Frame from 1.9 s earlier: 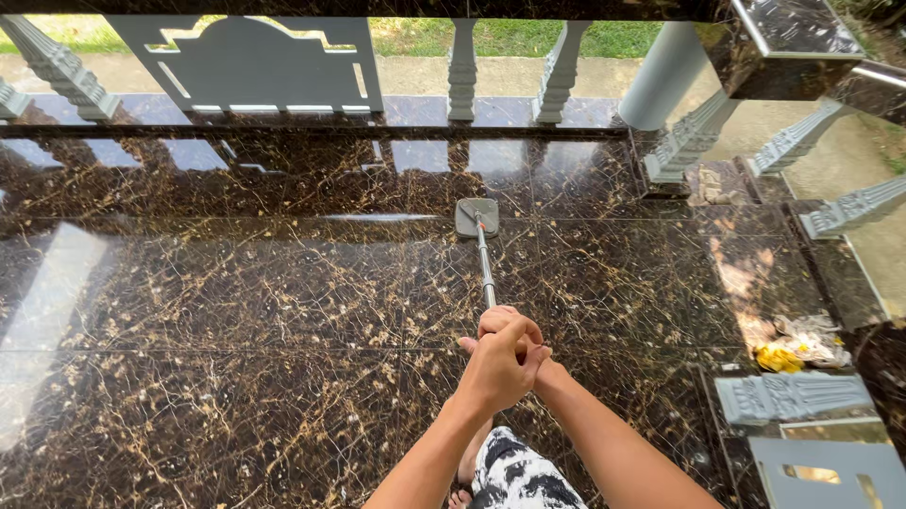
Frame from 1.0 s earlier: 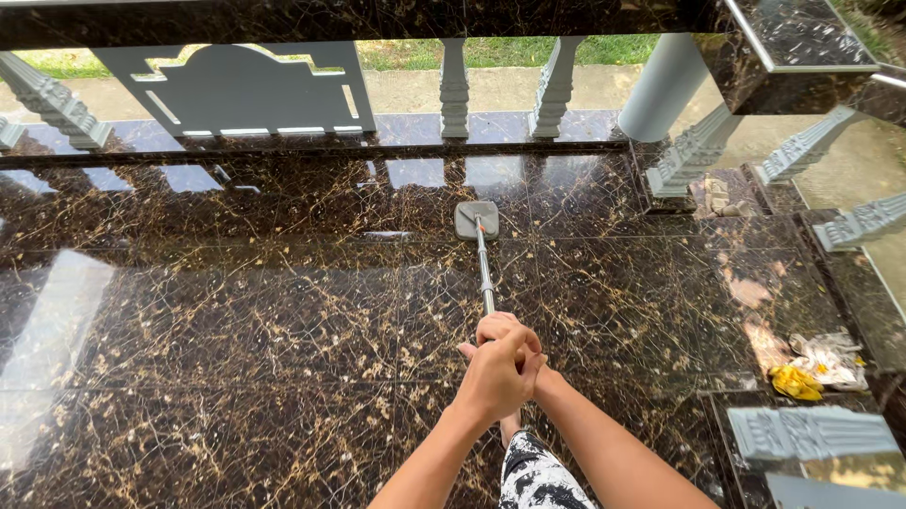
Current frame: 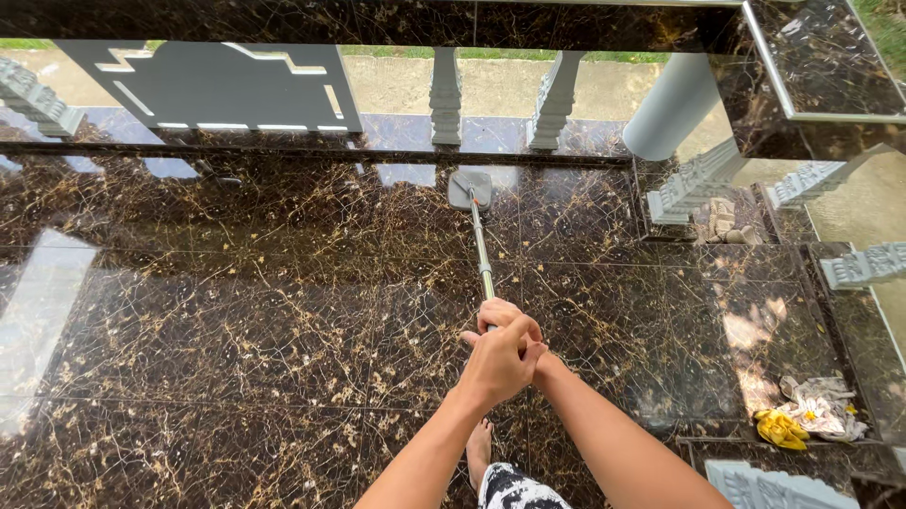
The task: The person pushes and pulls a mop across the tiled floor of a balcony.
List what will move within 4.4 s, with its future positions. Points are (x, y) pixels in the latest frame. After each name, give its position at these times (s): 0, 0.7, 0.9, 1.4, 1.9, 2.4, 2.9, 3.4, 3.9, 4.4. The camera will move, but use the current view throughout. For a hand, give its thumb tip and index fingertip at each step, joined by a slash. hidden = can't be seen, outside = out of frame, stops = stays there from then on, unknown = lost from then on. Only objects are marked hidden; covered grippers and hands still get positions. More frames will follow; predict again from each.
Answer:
gray flat mop with metal handle: (484, 264) (502, 452) (503, 461) (514, 371) (530, 245) (534, 251) (555, 382) (560, 469) (564, 386) (572, 252)
left hand: (541, 347)/(534, 337) outside outside (572, 485)/(570, 476) (581, 317)/(576, 310) (595, 324)/(589, 316) (630, 494)/(619, 480) outside (632, 505)/(627, 494) (629, 325)/(628, 319)
right hand: (466, 342)/(493, 331) (470, 508)/(498, 506) outside (484, 430)/(509, 435) (517, 310)/(524, 307) (527, 317)/(532, 317) (547, 448)/(555, 447) outside (533, 453)/(555, 449) (550, 323)/(571, 316)

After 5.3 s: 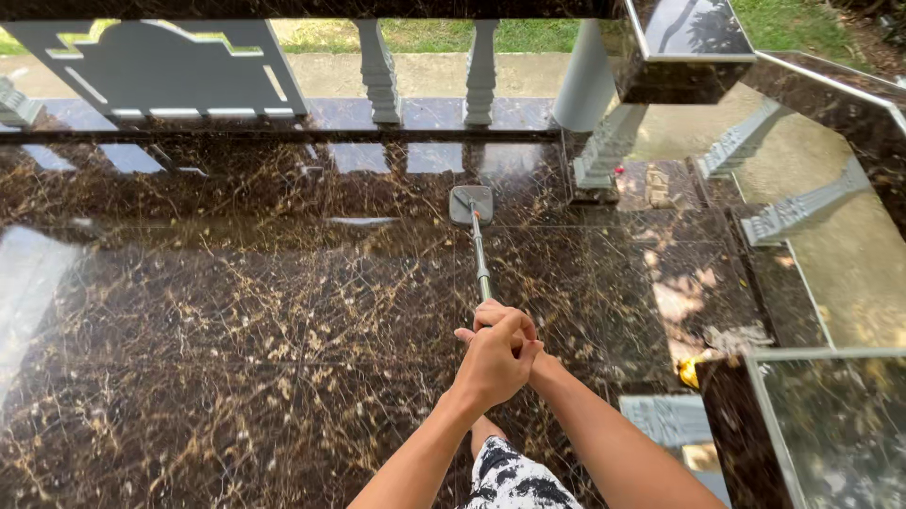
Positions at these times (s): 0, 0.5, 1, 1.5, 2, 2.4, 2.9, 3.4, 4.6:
gray flat mop with metal handle: (481, 270) (494, 344) (506, 273) (510, 176) (518, 194) (534, 290) (539, 344) (548, 238) (559, 277)
left hand: (539, 344)/(527, 336) (547, 463)/(545, 453) (550, 369)/(533, 374) (550, 245)/(535, 248) (558, 263)/(543, 269) (583, 380)/(563, 385) (597, 451)/(573, 459) (602, 317)/(582, 322) (612, 358)/(595, 365)
right hand: (460, 337)/(484, 332) (468, 401)/(496, 403) (488, 339)/(509, 340) (496, 243)/(513, 235) (499, 256)/(521, 251) (512, 356)/(536, 352) (516, 408)/(545, 408) (529, 300)/(553, 298) (539, 341)/(563, 333)

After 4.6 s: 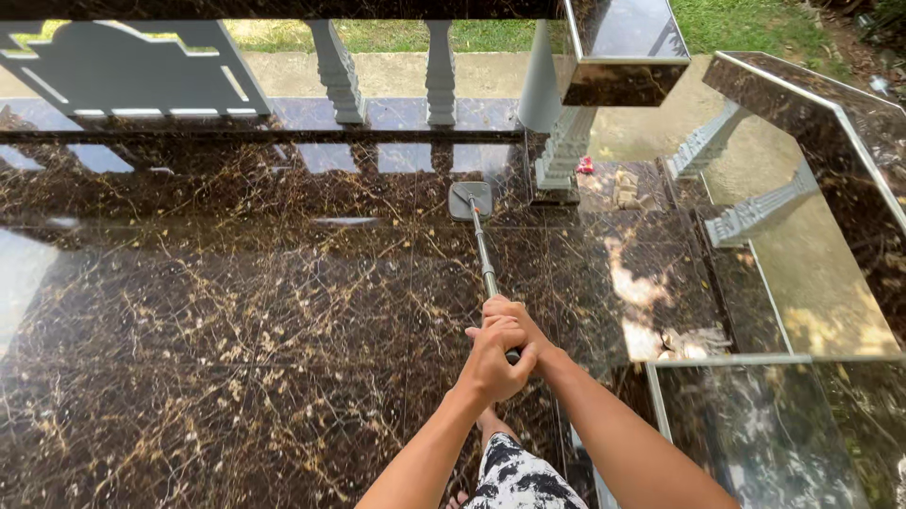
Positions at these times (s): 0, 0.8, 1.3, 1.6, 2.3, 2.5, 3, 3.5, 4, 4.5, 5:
gray flat mop with metal handle: (487, 267) (493, 315) (496, 195) (504, 153) (501, 235) (498, 289) (495, 345) (504, 259) (510, 173) (518, 208) (534, 312)
left hand: (533, 347)/(516, 354) (547, 419)/(525, 426) (542, 266)/(526, 271) (548, 210)/(534, 217) (548, 309)/(531, 317) (547, 377)/(529, 384) (545, 452)/(528, 455) (549, 346)/(530, 351) (549, 235)/(535, 240) (564, 276)/(547, 285) (603, 413)/(577, 418)
right hand: (471, 332)/(494, 323) (478, 385)/(504, 382) (486, 266)/(506, 258) (495, 215)/(509, 209) (485, 301)/(510, 293) (483, 356)/(508, 351) (476, 411)/(504, 403) (485, 325)/(510, 320) (495, 239)/(513, 228) (501, 279)/(523, 269) (508, 384)/(542, 376)

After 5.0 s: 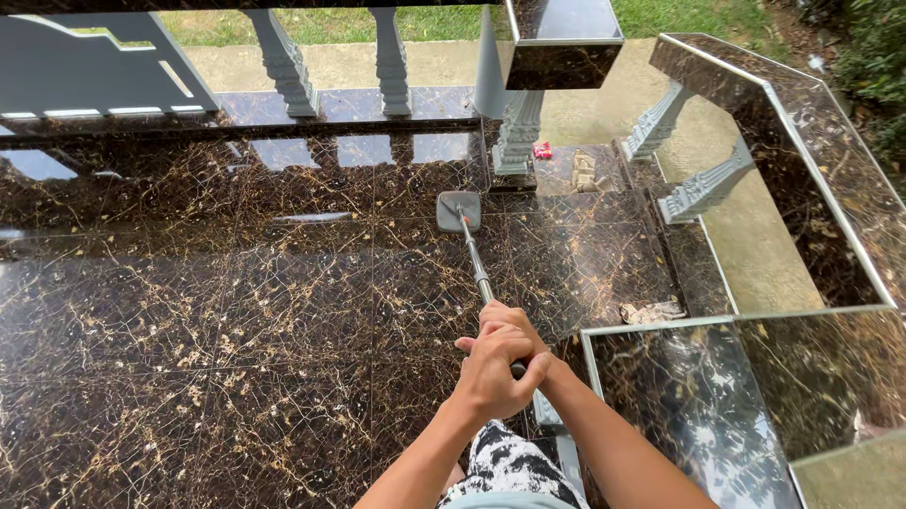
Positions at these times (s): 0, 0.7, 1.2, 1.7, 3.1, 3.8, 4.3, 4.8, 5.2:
gray flat mop with metal handle: (480, 274) (484, 226) (482, 145) (486, 169) (499, 209) (484, 146) (483, 204) (487, 288) (512, 336)
left hand: (544, 360)/(521, 368) (536, 302)/(517, 310) (524, 195)/(514, 204) (530, 226)/(514, 235) (558, 278)/(538, 290) (526, 199)/(510, 208) (526, 271)/(508, 282) (536, 381)/(513, 387) (573, 437)/(542, 447)
right hand: (461, 347)/(493, 337) (471, 294)/(495, 290) (473, 210)/(488, 203) (474, 235)/(493, 227) (488, 277)/(511, 275) (477, 216)/(491, 207) (473, 275)/(490, 266) (472, 354)/(491, 352) (491, 388)/(512, 390)

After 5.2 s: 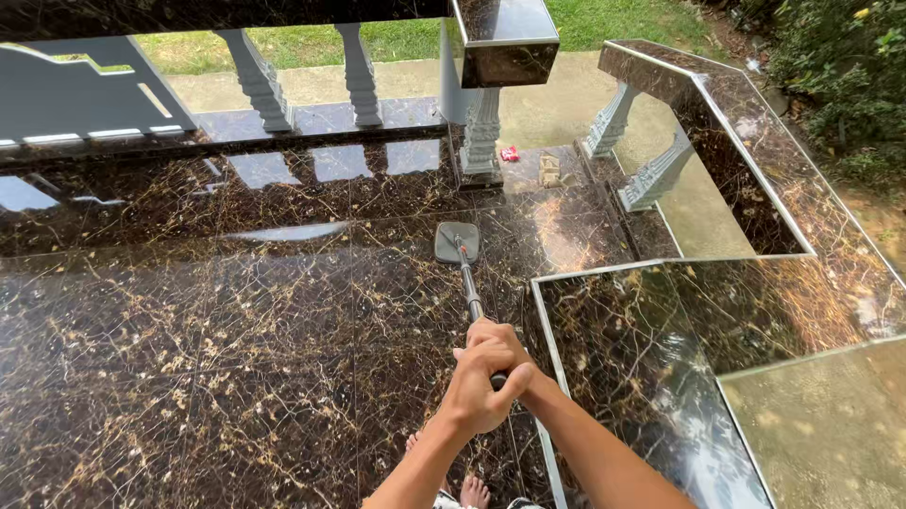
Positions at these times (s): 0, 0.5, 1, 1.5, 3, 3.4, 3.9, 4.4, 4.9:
gray flat mop with metal handle: (471, 297) (474, 280) (474, 246) (483, 266) (488, 213) (490, 224) (496, 247) (500, 233) (499, 258)
left hand: (524, 371)/(500, 387) (522, 352)/(505, 366) (511, 305)/(497, 316) (524, 333)/(503, 344) (514, 265)/(498, 282) (520, 276)/(504, 293) (525, 309)/(511, 323) (529, 291)/(516, 305) (527, 323)/(510, 334)
right hand: (459, 352)/(477, 352) (465, 343)/(483, 340) (472, 302)/(482, 300) (478, 323)/(486, 323) (474, 275)/(481, 275) (481, 284)/(488, 282) (486, 310)/(492, 312) (493, 293)/(498, 292) (485, 313)/(496, 315)

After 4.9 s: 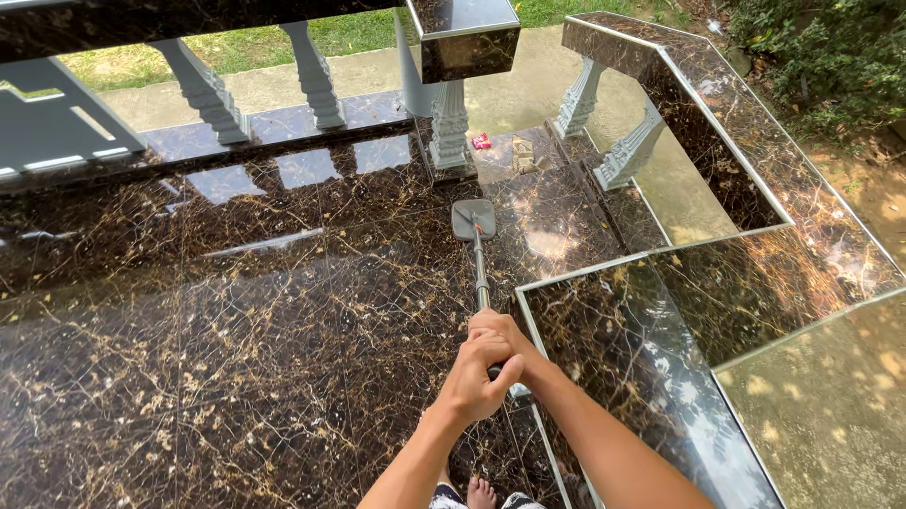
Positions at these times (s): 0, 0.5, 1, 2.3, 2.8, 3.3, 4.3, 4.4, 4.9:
gray flat mop with metal handle: (481, 284) (477, 302) (428, 319) (391, 369) (376, 392) (391, 386) (323, 455) (313, 447) (330, 386)
left hand: (518, 361)/(500, 371) (517, 389)/(498, 396) (424, 420)/(406, 422) (345, 489)/(333, 474) outside/(314, 503) outside/(318, 499) outside outside (245, 482)/(234, 463)
right hand: (473, 339)/(483, 339) (472, 358)/(483, 354) (417, 368)/(430, 369) (361, 404)/(377, 411) (343, 421)/(355, 438) (354, 423)/(367, 439) (294, 461)/(294, 496) (284, 454)/(284, 492) (293, 396)/(290, 430)

